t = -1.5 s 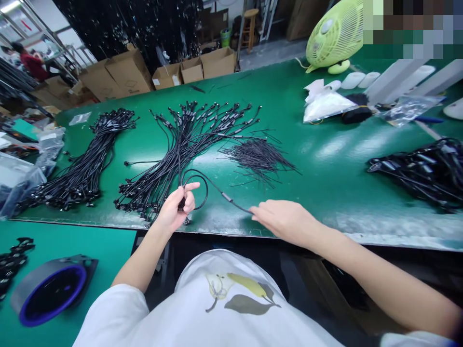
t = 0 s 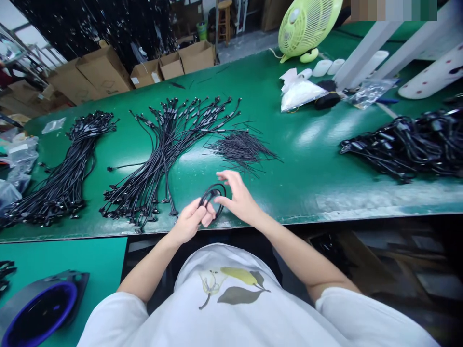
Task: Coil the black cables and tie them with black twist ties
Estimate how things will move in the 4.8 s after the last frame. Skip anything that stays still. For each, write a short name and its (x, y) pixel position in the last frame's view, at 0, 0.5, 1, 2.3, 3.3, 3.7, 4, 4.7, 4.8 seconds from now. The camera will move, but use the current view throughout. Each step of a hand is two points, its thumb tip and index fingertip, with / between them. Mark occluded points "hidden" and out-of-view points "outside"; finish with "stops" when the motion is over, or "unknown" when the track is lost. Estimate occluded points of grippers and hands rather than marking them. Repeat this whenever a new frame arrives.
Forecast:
black cable: (213, 197) (211, 198) (215, 206) (223, 229) (222, 239) (234, 227) (232, 220) (212, 194) (213, 192)
left hand: (207, 206)/(212, 212) (199, 196)/(206, 210) (210, 214)/(219, 217) (225, 229)/(225, 236) (229, 227)/(232, 238) (237, 228)/(232, 236) (236, 217)/(231, 227) (218, 198)/(217, 205) (218, 198)/(216, 205)
right hand: (215, 196)/(216, 193) (225, 180)/(224, 191) (223, 186)/(219, 197) (225, 237)/(231, 224) (236, 225)/(235, 223) (238, 226)/(241, 227) (236, 221)/(237, 222) (247, 146)/(249, 144) (253, 146)/(255, 147)

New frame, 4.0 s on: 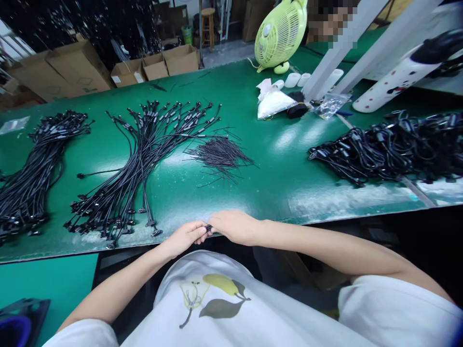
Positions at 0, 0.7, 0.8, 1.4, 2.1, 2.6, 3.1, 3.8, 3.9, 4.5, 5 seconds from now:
black cable: (208, 229) (188, 203) (188, 201) (195, 204) (189, 229) (189, 221) (183, 221) (182, 203) (179, 211) (182, 208) (186, 209)
black twist tie: hidden hidden hidden (197, 205) hidden hidden hidden (184, 203) (184, 204) (184, 208) (186, 210)
left hand: (211, 227)/(207, 237) (193, 207)/(194, 214) (193, 208)/(193, 214) (197, 209)/(204, 204) (196, 224)/(195, 229) (191, 219)/(191, 222) (192, 213)/(187, 216) (180, 220)/(188, 223) (180, 215)/(188, 218) (182, 218)/(186, 212) (190, 219)/(193, 210)
right hand: (212, 230)/(214, 230) (225, 152)/(227, 150) (231, 152)/(232, 154) (210, 210)/(210, 215) (199, 225)/(203, 226) (192, 216)/(200, 217) (188, 215)/(193, 214) (186, 203)/(191, 208) (184, 212)/(189, 215) (189, 207)/(192, 211) (192, 207)/(195, 193)

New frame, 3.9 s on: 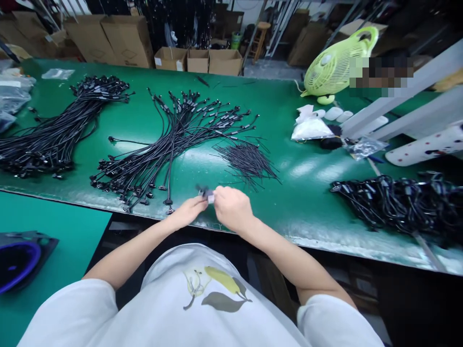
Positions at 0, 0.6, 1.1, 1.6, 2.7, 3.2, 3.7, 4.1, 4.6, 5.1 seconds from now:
black cable: (207, 196) (209, 195) (214, 196) (230, 209) (242, 196) hidden hidden hidden hidden hidden
black twist tie: (215, 191) (211, 195) (214, 197) (230, 209) (241, 197) hidden hidden hidden hidden hidden
left hand: (208, 200)/(213, 205) (211, 202)/(212, 199) (217, 206)/(219, 200) (230, 214)/(233, 220) (241, 204)/(233, 217) (208, 206)/(211, 207) (160, 162)/(159, 161) (156, 170)/(155, 168) (144, 166)/(147, 172) (106, 162)/(110, 177)
right hand: (213, 197)/(214, 203) (215, 195)/(216, 201) (223, 195)/(226, 185) (234, 192)/(229, 192) (251, 194)/(243, 185) unknown

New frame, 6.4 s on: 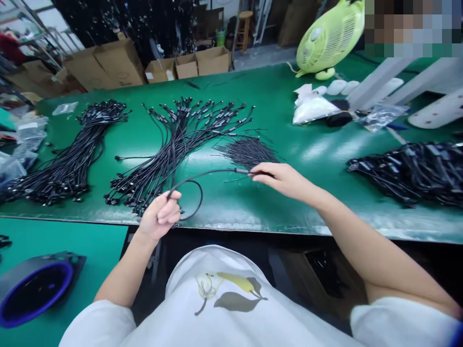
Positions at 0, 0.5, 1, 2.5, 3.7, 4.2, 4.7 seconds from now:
black cable: (195, 183) (194, 190) (200, 177) (218, 196) (227, 224) (231, 220) (233, 208)
left hand: (169, 197)/(179, 194) (168, 206)/(180, 206) (191, 188)/(196, 186) (210, 199)/(217, 210) (231, 224)/(223, 234) (228, 220)/(226, 226) (229, 210)/(224, 221)
right hand: (254, 176)/(249, 178) (278, 159)/(269, 158) (235, 211)/(239, 215) (231, 186)/(224, 196) (227, 228)/(232, 224) (232, 225)/(239, 226) (252, 189)/(245, 190)

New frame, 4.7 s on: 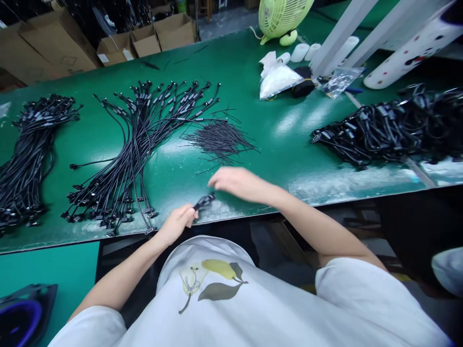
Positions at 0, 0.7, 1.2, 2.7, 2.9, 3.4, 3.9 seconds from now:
black cable: (202, 203) (193, 190) (188, 207) (188, 193) (176, 213) (186, 205) (186, 202)
black twist tie: hidden (206, 192) hidden (190, 193) (179, 213) (186, 202) (187, 201)
left hand: (196, 207)/(195, 217) (192, 193)/(199, 191) (195, 203)/(197, 207) (183, 203)/(197, 212) (165, 193)/(193, 204) (185, 203)/(191, 195) (189, 200)/(195, 198)
right hand: (217, 180)/(212, 182) (211, 187)/(212, 192) (192, 214)/(190, 213) (193, 194)/(199, 201) (183, 213)/(188, 217) (191, 199)/(195, 207) (201, 192)/(202, 190)

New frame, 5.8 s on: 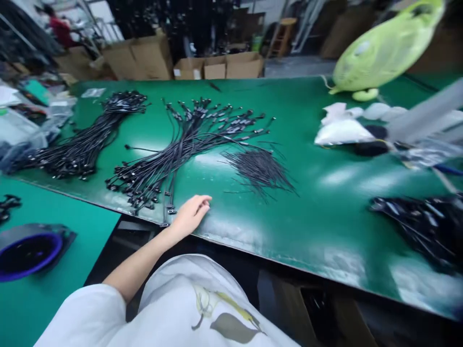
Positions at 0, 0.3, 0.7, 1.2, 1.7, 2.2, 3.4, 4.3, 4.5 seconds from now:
black cable: hidden hidden hidden (178, 148) (195, 181) (194, 198) (195, 209) (206, 230) (206, 231)
left hand: (206, 205)/(211, 198) (165, 181)/(164, 179) (166, 174)/(169, 172) (129, 204)/(134, 209) (176, 195)/(179, 204) (157, 201)/(170, 204) (176, 196)/(199, 201) (202, 226)/(203, 241) (207, 244)/(214, 247)

